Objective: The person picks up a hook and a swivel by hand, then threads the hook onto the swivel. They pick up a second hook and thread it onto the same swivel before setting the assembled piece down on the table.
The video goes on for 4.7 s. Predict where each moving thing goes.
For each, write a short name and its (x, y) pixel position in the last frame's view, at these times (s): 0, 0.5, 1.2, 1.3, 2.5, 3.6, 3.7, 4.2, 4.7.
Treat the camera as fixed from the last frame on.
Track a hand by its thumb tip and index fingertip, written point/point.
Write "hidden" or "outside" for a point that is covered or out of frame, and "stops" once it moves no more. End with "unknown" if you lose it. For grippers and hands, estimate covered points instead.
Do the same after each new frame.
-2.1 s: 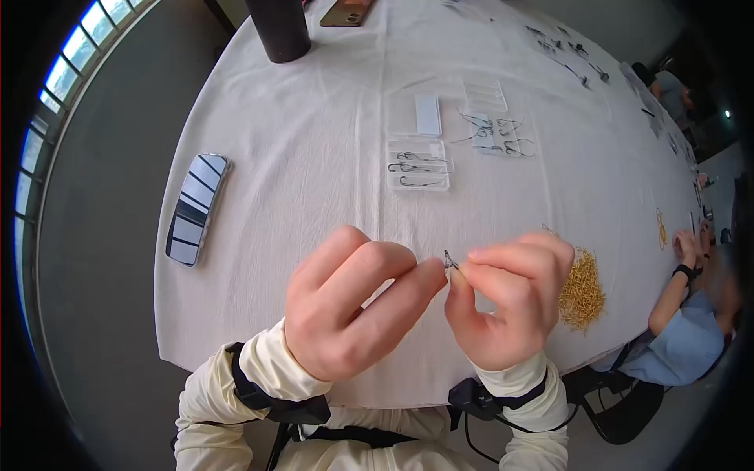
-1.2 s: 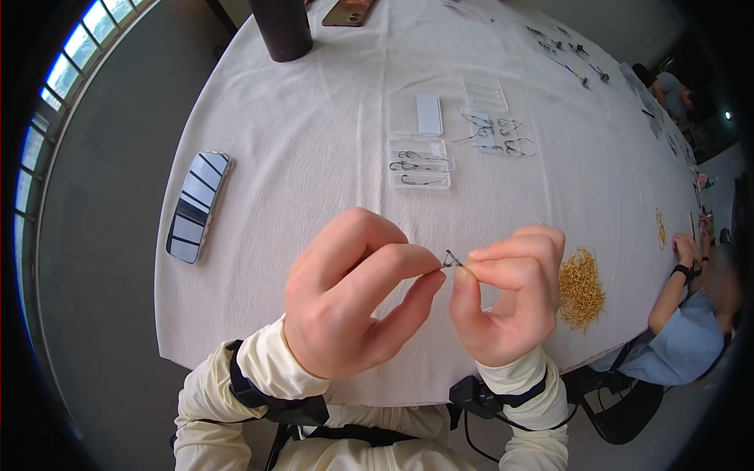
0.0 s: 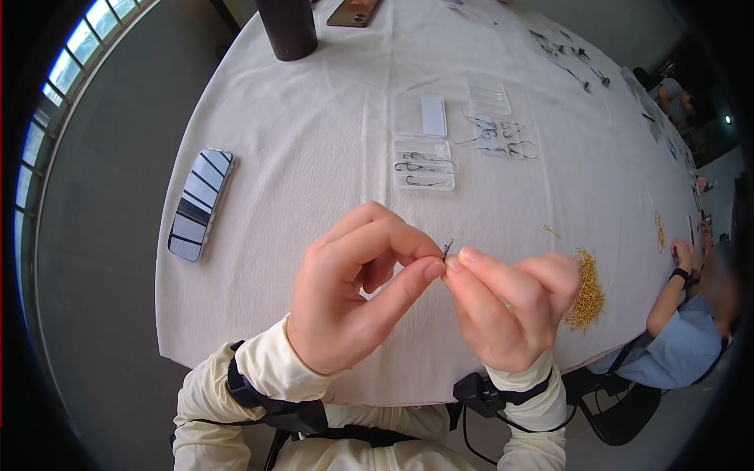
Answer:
black double fishing hook on cord: (448, 251) (448, 257) (443, 287) (444, 290) (461, 261) (450, 332) (450, 336) (465, 309) (462, 286)
gold swivel: hidden hidden hidden hidden (453, 263) hidden hidden (451, 314) (447, 286)
left hand: (428, 270)/(421, 270) (433, 260)/(436, 268) (431, 282)/(433, 285) (435, 286)/(436, 288) (440, 271)/(433, 269) (438, 327)/(441, 331) (440, 326)/(448, 335) (446, 303)/(440, 311) (439, 274)/(437, 287)
right hand: (459, 279)/(456, 270) (446, 294)/(446, 280) (462, 278)/(457, 265) (457, 282)/(452, 273) (463, 268)/(478, 265) (441, 317)/(443, 303) (440, 330)/(444, 317) (468, 310)/(479, 300) (472, 288)/(483, 279)

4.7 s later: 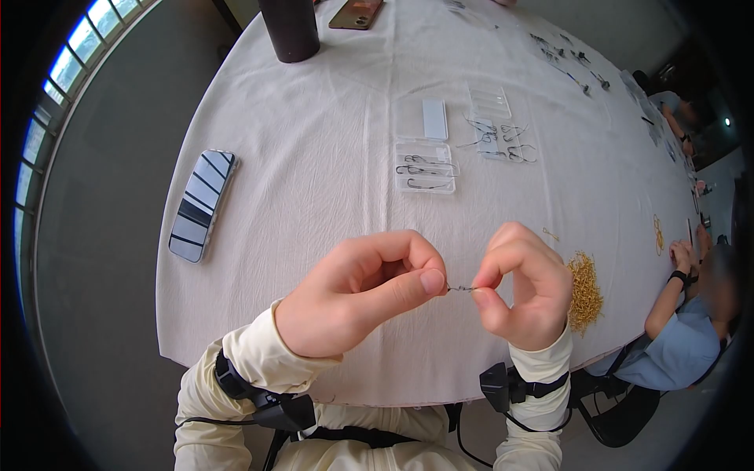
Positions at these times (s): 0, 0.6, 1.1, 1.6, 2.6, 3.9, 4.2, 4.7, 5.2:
black double fishing hook on cord: (463, 288) (456, 274) (463, 275) (469, 271) (450, 252) (445, 271) (443, 292) (458, 264) (461, 259)
gold swivel: (449, 288) (448, 273) hidden hidden hidden hidden hidden (448, 269) (456, 267)
left hand: (442, 277)/(439, 290) (430, 280)/(441, 269) (423, 284)/(448, 280) (429, 292)/(455, 286) (431, 270)/(445, 257) (432, 271)/(427, 272) (438, 280)/(437, 282) (428, 278)/(434, 270) (436, 276)/(431, 272)
right hand: (473, 290)/(483, 282) (458, 282)/(470, 274) (461, 278)/(480, 282) (462, 281)/(487, 282) (470, 291)/(461, 259) (467, 259)/(463, 234) (450, 286)/(448, 272) (469, 266)/(477, 266) (465, 267)/(480, 262)

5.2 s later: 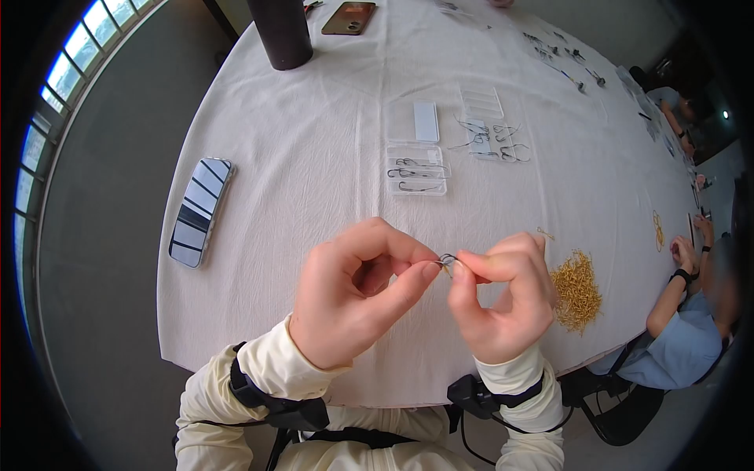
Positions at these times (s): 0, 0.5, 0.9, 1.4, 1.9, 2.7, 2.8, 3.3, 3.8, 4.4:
black double fishing hook on cord: (449, 259) (446, 254) (450, 249) (455, 246) (428, 250) (429, 258) (428, 256) (431, 261) (429, 268) (433, 267)
gold swivel: (444, 267) (445, 265) (443, 265) (432, 258) (420, 247) (417, 256) (415, 254) (418, 249) (423, 253) (429, 260)
left hand: (423, 276)/(419, 272) (435, 281)/(430, 276) (443, 273)/(440, 266) (414, 268)/(412, 246) (397, 249)/(411, 242) (401, 260)/(416, 234) (399, 257)/(413, 233) (398, 253)/(402, 226) (404, 257)/(404, 230) (417, 260)/(414, 234)
right hand: (453, 267)/(466, 262) (454, 262)/(463, 260) (458, 259)/(470, 258) (463, 256)/(476, 256) (447, 261)/(457, 258) (438, 261)/(444, 253) (440, 262)/(445, 254) (435, 267)/(445, 258) (461, 254)/(442, 263) (422, 280)/(432, 262)

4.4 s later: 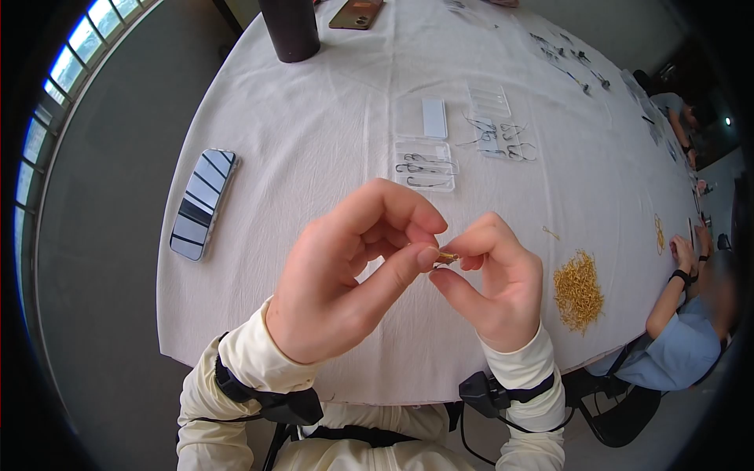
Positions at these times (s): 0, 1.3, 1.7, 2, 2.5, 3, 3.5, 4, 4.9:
gold swivel: (445, 256) (445, 251) (433, 254) (431, 255) (439, 249) (441, 250) (435, 250) (431, 250) (441, 273)
left hand: (433, 255)/(430, 229) (428, 264)/(429, 253) (424, 265)/(420, 259) (419, 270)/(416, 263) (420, 260)/(424, 250) (425, 259)/(431, 246) (411, 251)/(426, 245) (415, 253)/(418, 235) (435, 278)/(438, 268)
right hand: (433, 276)/(444, 257) (470, 256)/(450, 252) (447, 262)/(450, 259) (450, 263)/(455, 259) (460, 264)/(432, 264) (455, 265)/(437, 260) (455, 276)/(459, 268) stops

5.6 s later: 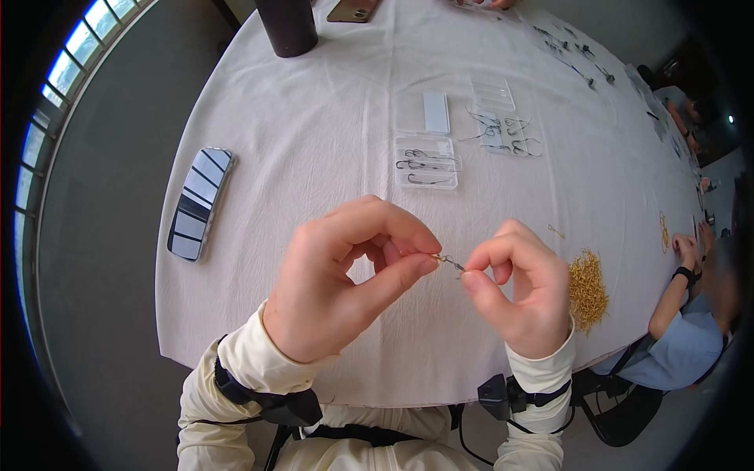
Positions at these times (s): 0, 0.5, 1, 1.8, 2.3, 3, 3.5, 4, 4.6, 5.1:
black double fishing hook on cord: (457, 266) (460, 268) (448, 267) (439, 287) (438, 267) (437, 277) (436, 290) (425, 283) (431, 286) (590, 338)
gold swivel: (438, 257) (431, 255) (422, 255) (429, 282) (412, 263) (435, 273) (426, 270) (421, 276) (427, 281) (593, 336)
left hand: (422, 267)/(419, 255) (421, 263)/(424, 250) (424, 249)/(413, 218) (432, 268)/(412, 249) (410, 248)/(418, 243) (432, 257)/(412, 228) (429, 250)/(406, 232) (433, 257)/(413, 239) (426, 252)/(416, 240) (501, 310)/(499, 299)
right hand: (466, 278)/(473, 273) (473, 282)/(482, 278) (474, 287)/(483, 283) (464, 286)/(455, 273) (511, 253)/(448, 254) (452, 281)/(435, 260) (448, 292)/(431, 287) (452, 286)/(439, 280) (434, 284)/(439, 282) (511, 306)/(525, 282)

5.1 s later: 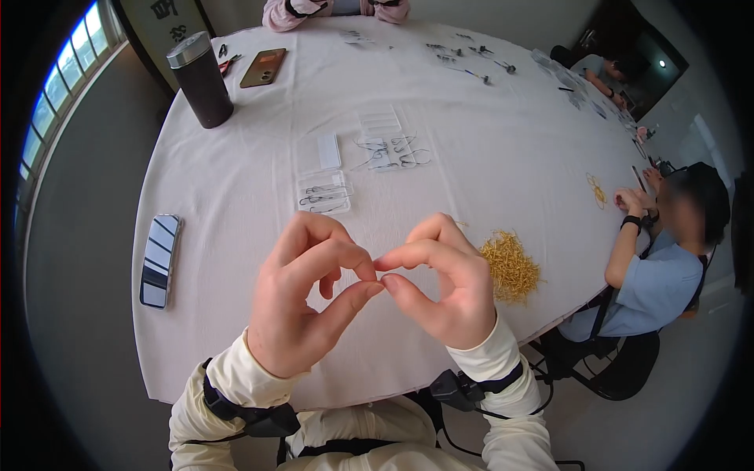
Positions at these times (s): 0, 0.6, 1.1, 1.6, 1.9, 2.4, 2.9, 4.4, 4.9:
black double fishing hook on cord: (379, 273) (570, 267) (567, 251) (563, 235) (560, 226) stops
gold swivel: (376, 270) (581, 261) (572, 243) (562, 225) (556, 215) stops
gold swivel: (463, 224) (463, 224) (463, 224) (463, 224) (453, 217) (326, 285) (332, 275) stops
black double fishing hook on cord: (322, 188) (322, 188) (322, 188) (322, 188) (322, 188) (322, 188) (322, 188) (322, 188) (336, 174)
left hand: (371, 287)/(360, 277) (372, 292)/(359, 261) (270, 267)/(264, 258) (273, 257)/(272, 245) (274, 256)/(275, 244) (330, 292)/(332, 288) (319, 279)/(327, 277) stops
right hand: (385, 285)/(385, 261) (586, 252)/(587, 251) (563, 212)/(569, 207) (480, 231)/(475, 220) (460, 219)/(459, 212) (344, 284)/(336, 278) (445, 169)/(444, 155) (345, 169)/(348, 166) (344, 157)/(348, 156)

